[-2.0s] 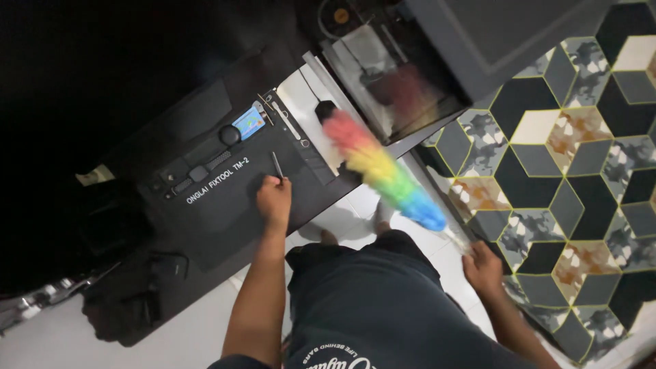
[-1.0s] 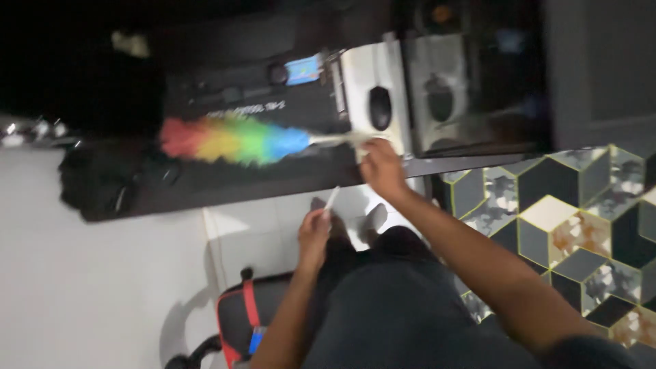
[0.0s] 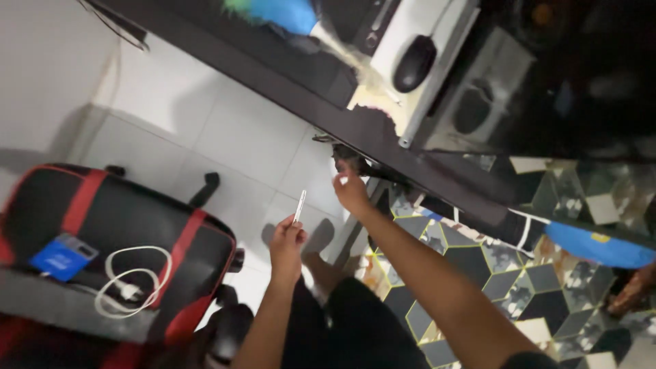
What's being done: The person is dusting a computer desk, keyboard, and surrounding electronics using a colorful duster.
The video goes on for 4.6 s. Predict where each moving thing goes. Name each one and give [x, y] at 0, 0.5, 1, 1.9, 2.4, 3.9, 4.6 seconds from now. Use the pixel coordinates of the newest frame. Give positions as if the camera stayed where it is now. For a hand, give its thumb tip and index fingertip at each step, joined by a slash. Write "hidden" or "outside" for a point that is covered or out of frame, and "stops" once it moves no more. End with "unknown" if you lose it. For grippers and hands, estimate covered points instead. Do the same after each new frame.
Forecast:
rainbow feather duster: [261, 8] hidden hidden hidden hidden outside outside
slim silver pen-like tool: [299, 208] [291, 177] [308, 153] hidden hidden hidden hidden
dark cabinet door: [381, 172] [370, 164] [355, 180] [357, 181] [379, 158] hidden hidden
key bunch with green strap: [344, 155] [329, 146] [320, 187] [333, 163] [341, 148] [374, 184] hidden
left hand: [297, 224]/[297, 216] [293, 190]/[293, 187] [300, 168]/[302, 163] [316, 142]/[317, 138] [296, 177]/[299, 174] [219, 269]/[216, 261] [172, 80]/[172, 74]
right hand: [335, 180]/[338, 165] [340, 140]/[343, 135] [333, 194]/[335, 191] [338, 198]/[338, 195] [351, 147]/[351, 140] [353, 61]/[356, 53] [365, 70]/[363, 67]

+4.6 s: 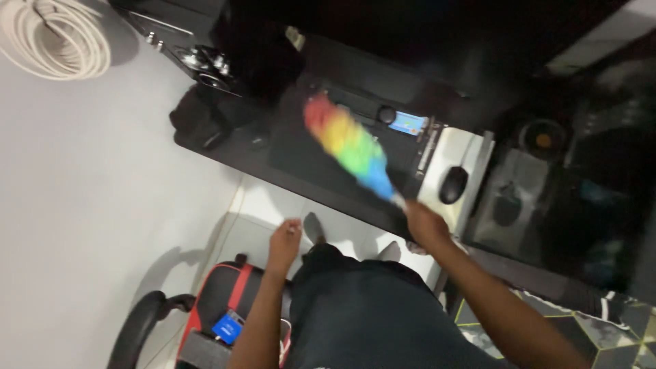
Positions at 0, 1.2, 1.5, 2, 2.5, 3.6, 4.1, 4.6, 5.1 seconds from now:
rainbow feather duster: [352, 150] [285, 146] [306, 136] [284, 205] [315, 169] [275, 171] [215, 182] [246, 126] [206, 183]
black phone stand: [251, 133] [194, 180] [195, 172] [217, 127] [234, 108] [221, 111] stops
black fingerless gloves: [200, 118] [200, 118] [200, 118] [200, 118] [200, 118] [205, 113] [154, 191] [167, 219] [186, 212]
left hand: [299, 227]/[298, 222] [196, 179]/[168, 174] [201, 172]/[171, 164] [228, 129]/[205, 116] [248, 114]/[227, 97] [211, 129]/[200, 133] [162, 196]/[152, 186] [175, 224]/[170, 221] [192, 218]/[190, 215]
right hand: [406, 209]/[405, 206] [351, 190]/[348, 184] [362, 186]/[365, 189] [360, 225]/[362, 217] [367, 229]/[372, 232] [335, 216]/[337, 205] [286, 202]/[284, 198] [289, 182]/[289, 178] [275, 185]/[275, 183]

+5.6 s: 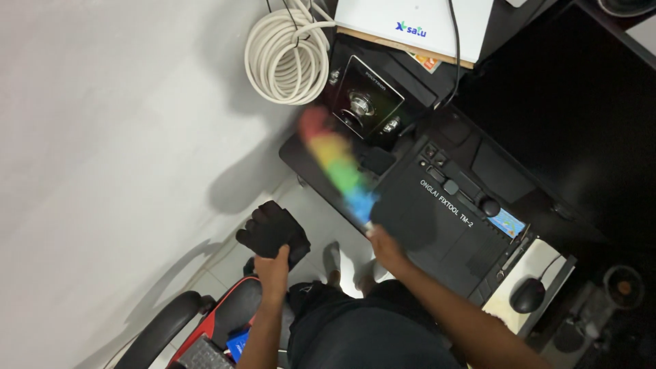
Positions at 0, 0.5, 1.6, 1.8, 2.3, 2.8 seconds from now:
rainbow feather duster: [341, 171] [356, 177] [309, 221] [368, 177] [361, 174] [466, 127]
black fingerless gloves: [274, 234] [261, 237] [249, 236] [253, 232] [271, 231] [274, 223]
left hand: [285, 246]/[276, 239] [273, 248]/[262, 238] [263, 246]/[254, 237] [264, 243]/[256, 234] [283, 239]/[274, 230] [286, 231]/[277, 221]
right hand: [371, 234]/[371, 232] [373, 249]/[366, 247] [366, 266]/[364, 268] [377, 248]/[373, 252] [411, 247]/[416, 237] [489, 237]/[492, 235]

